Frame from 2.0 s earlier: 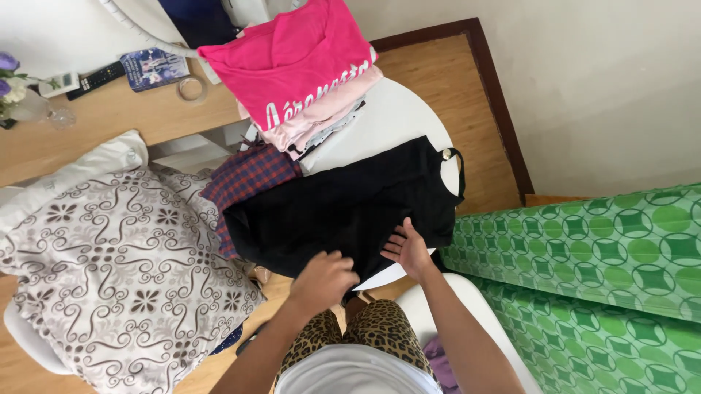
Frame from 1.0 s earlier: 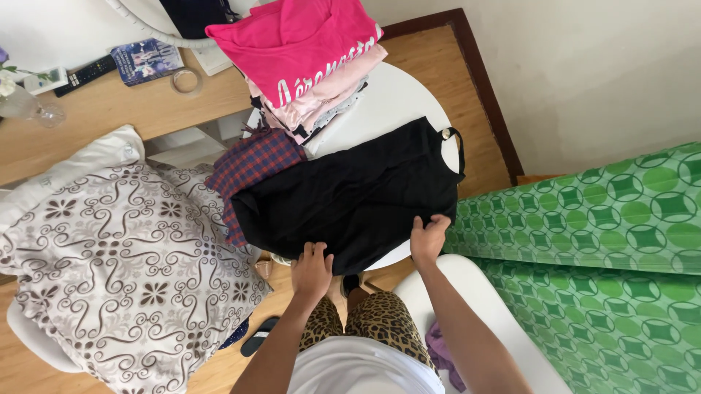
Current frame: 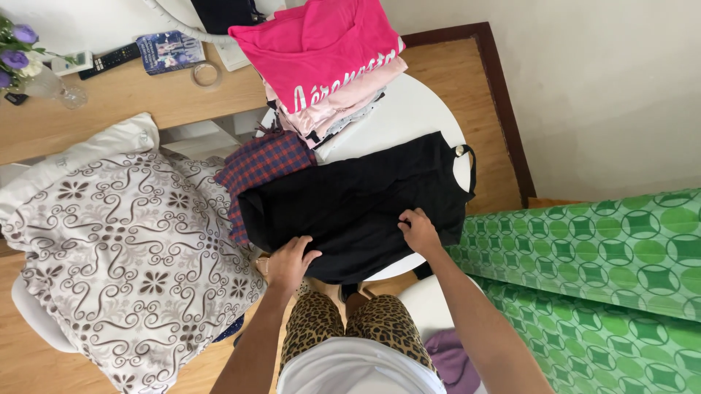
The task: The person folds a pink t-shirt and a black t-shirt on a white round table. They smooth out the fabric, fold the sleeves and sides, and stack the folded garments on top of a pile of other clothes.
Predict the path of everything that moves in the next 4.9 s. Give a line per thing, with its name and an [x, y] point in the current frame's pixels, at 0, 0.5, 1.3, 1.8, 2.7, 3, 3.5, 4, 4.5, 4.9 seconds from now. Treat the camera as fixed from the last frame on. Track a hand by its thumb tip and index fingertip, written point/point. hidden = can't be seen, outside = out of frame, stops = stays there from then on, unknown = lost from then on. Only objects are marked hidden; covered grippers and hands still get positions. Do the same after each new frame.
left hand: [321, 253]/[307, 237] [291, 224]/[257, 208] [253, 210]/[258, 190] [255, 203]/[260, 194] [265, 203]/[261, 197] [269, 179]/[266, 170] [272, 159]/[257, 144] [316, 242]/[304, 227] [316, 254]/[311, 243] [319, 240]/[312, 225]
right hand: [401, 225]/[403, 219] [382, 222]/[380, 189] [382, 224]/[383, 189] [383, 225]/[384, 189] [385, 226]/[386, 188] [385, 223]/[387, 184] [383, 209]/[392, 174] [383, 211]/[384, 194] [389, 209]/[390, 201] [393, 204]/[394, 195]

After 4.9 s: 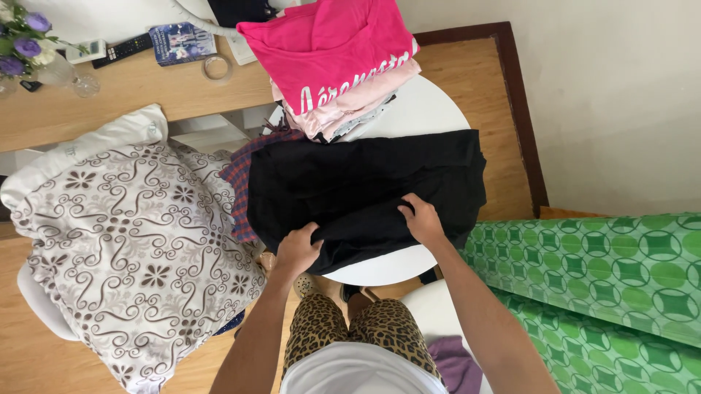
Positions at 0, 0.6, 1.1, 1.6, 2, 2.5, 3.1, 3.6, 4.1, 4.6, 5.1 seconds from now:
left hand: [324, 242]/[317, 226] [304, 259]/[297, 257] [323, 276]/[313, 258] [286, 251]/[285, 239] [280, 249]/[279, 237] [299, 257]/[289, 240] [324, 253]/[307, 216] [304, 247]/[289, 236] [323, 274]/[336, 243] [318, 257]/[328, 236] [317, 268]/[328, 256]
right hand: [401, 207]/[403, 199] [365, 231]/[362, 229] [330, 258]/[330, 254] [333, 244]/[334, 242] [333, 231]/[330, 224] [322, 227]/[320, 222] [328, 232]/[323, 229] [366, 247]/[355, 234] [430, 257]/[412, 228] [444, 243]/[424, 222] [448, 254]/[432, 241]

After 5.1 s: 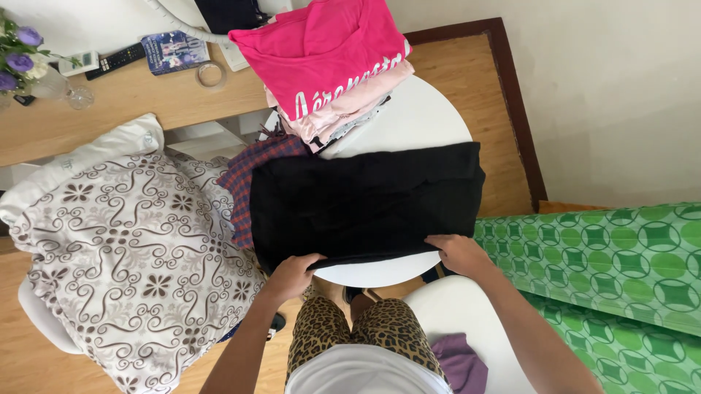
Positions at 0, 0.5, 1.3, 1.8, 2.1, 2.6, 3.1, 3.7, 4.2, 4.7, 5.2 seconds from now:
black top: [367, 206] [368, 211] [366, 213] [360, 223] [367, 221] [362, 221] [365, 223] [365, 223] [366, 224] [367, 222] [366, 218]
left hand: [314, 268]/[324, 255] [312, 228]/[309, 221] [382, 240]/[392, 218] [444, 243]/[451, 231] [452, 232]/[457, 222] [443, 253]/[450, 251] [454, 237]/[455, 235] [454, 234]/[452, 232] [433, 238]/[436, 225] [384, 234]/[384, 220] [306, 236]/[308, 228]
right hand: [444, 248]/[428, 236] [452, 220]/[434, 207] [451, 236]/[455, 221] [458, 248]/[477, 237] [462, 261]/[473, 248] [476, 248]/[475, 241] [475, 254]/[476, 242] [488, 245]/[482, 236] [453, 244]/[455, 234] [405, 240]/[407, 222] [405, 214]/[406, 215]

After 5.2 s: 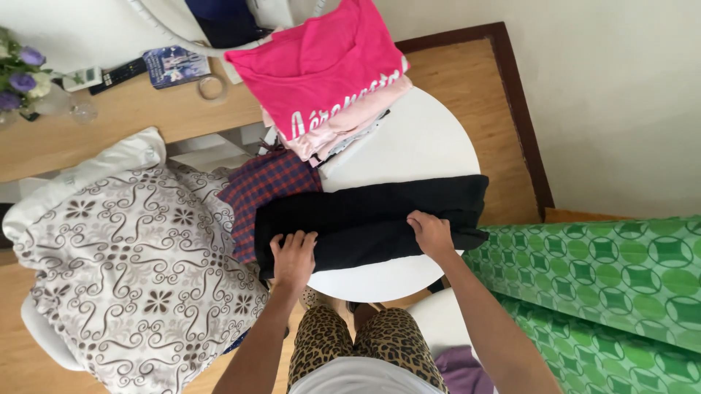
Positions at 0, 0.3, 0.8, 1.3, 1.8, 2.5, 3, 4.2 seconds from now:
black top: [370, 224] [367, 223] [364, 221] [365, 221] [382, 221] [374, 240] [396, 239] [391, 232]
left hand: [310, 243]/[312, 235] [294, 230]/[282, 211] [286, 230]/[253, 218] [285, 227]/[277, 223] [306, 235]/[296, 225] [288, 242]/[276, 226] [373, 243]/[359, 218] [340, 238]/[332, 215]
right hand: [410, 221]/[410, 221] [407, 224]/[407, 220] [339, 248]/[339, 223] [340, 249]/[342, 222] [355, 245]/[358, 215] [336, 258]/[335, 232] [384, 232]/[371, 235] [370, 248]/[374, 224]

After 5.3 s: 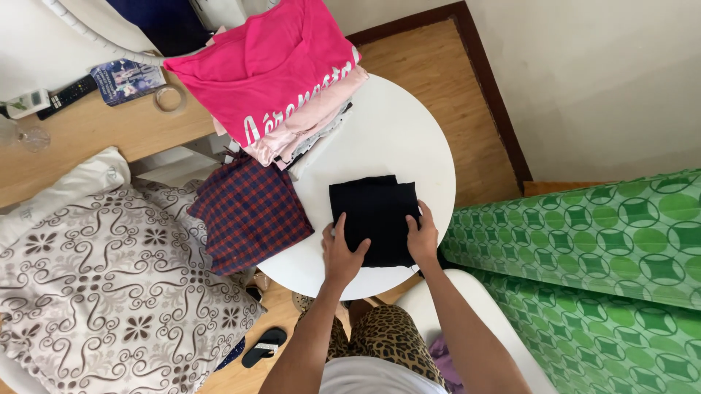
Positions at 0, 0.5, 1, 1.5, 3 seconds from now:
black top: [376, 221] [382, 225] [389, 246] [372, 253] [246, 80]
left hand: [368, 242]/[344, 213] [371, 230]/[369, 219] [371, 280]/[402, 269] [346, 269]/[347, 243] [214, 35]/outside
right hand: [409, 215]/[418, 200] [408, 220]/[425, 206] [440, 219]/[403, 219] [394, 241]/[397, 222] [292, 67]/[297, 56]

